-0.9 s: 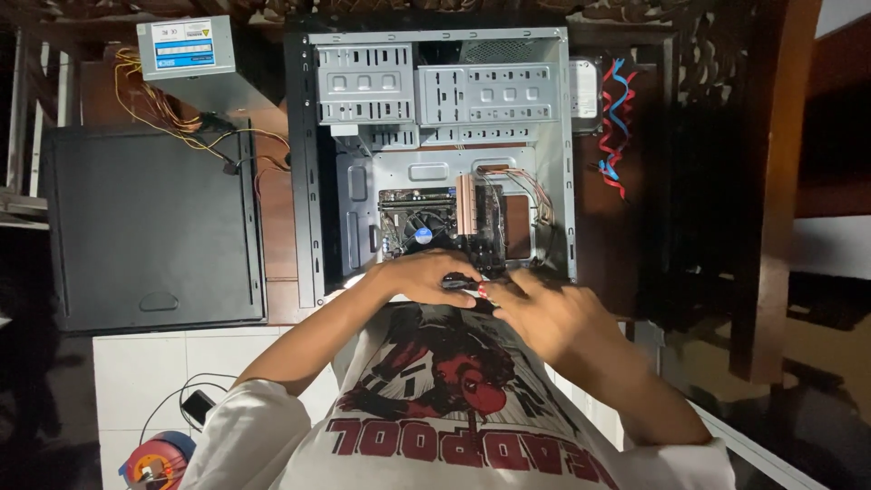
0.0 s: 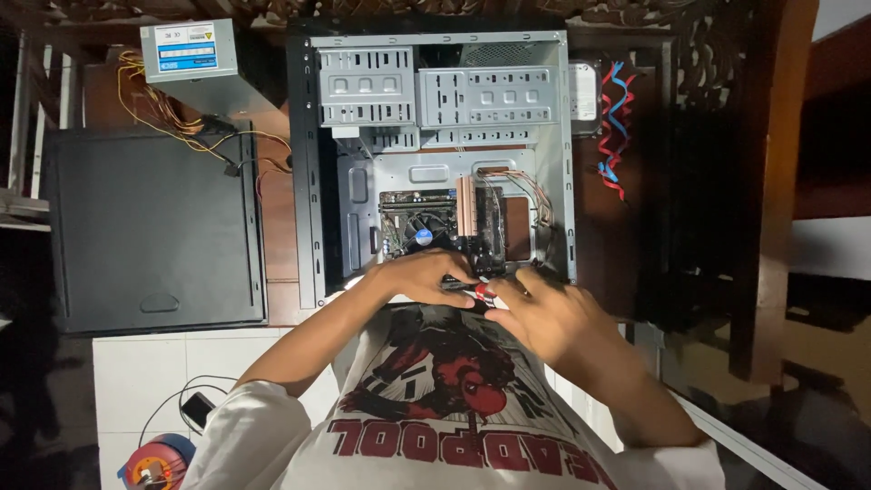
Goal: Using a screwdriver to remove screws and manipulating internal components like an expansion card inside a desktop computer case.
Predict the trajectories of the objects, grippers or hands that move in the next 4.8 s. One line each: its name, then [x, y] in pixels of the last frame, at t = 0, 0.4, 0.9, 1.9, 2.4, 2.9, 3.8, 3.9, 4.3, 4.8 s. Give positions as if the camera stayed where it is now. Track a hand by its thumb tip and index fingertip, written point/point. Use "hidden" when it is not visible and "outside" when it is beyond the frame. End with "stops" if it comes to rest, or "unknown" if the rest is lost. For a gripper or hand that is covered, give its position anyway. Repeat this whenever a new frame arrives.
right hand: [493, 313]/[495, 288] [485, 309]/[497, 282] [486, 305]/[505, 278] [483, 307]/[498, 281] [505, 318]/[504, 312] [488, 311]/[499, 279] [492, 315]/[493, 290] [492, 312]/[492, 289] stops

